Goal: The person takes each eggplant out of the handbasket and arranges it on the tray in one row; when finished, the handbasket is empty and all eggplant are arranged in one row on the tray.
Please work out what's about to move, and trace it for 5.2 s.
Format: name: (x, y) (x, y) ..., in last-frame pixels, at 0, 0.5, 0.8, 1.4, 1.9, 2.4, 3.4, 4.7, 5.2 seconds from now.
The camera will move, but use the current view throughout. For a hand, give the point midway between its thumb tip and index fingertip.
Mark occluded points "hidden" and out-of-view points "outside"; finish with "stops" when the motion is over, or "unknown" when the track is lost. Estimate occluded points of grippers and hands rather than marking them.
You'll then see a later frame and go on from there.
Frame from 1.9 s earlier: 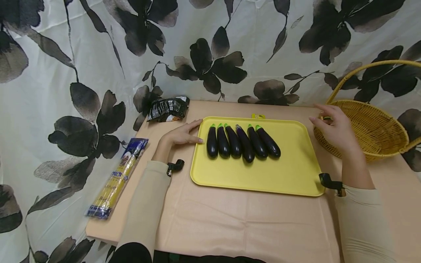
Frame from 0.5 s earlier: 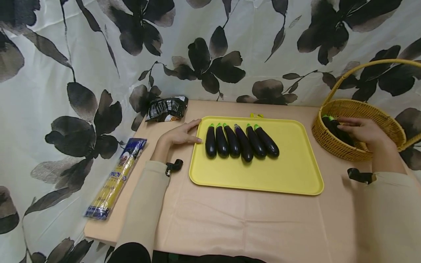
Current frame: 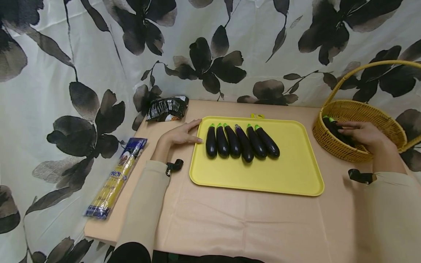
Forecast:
dark purple eggplant with green stem: (342, 133) (349, 126) (353, 122) (344, 113) (331, 115) (313, 121) (291, 133) (281, 145) (281, 145)

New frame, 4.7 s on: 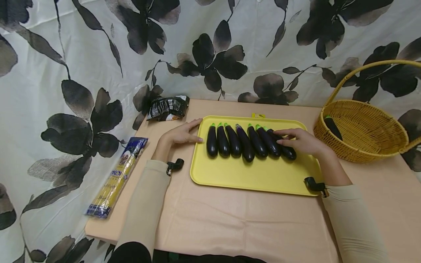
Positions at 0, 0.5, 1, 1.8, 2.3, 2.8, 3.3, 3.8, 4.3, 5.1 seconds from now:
dark purple eggplant with green stem: (334, 129) (334, 129) (334, 129) (334, 129) (334, 129) (334, 129) (334, 129) (334, 129) (339, 126) (342, 114)
right hand: (276, 137) (283, 128) (302, 116) (324, 109) (334, 108) (337, 117) (334, 121) (333, 122) (340, 118) (346, 103)

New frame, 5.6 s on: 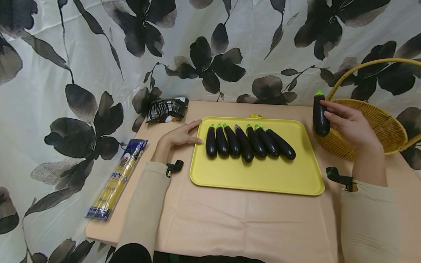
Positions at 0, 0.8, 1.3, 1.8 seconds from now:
dark purple eggplant with green stem: (320, 115) (300, 129) (296, 134) (293, 142)
right hand: (324, 107) (298, 122) (291, 129) (288, 136)

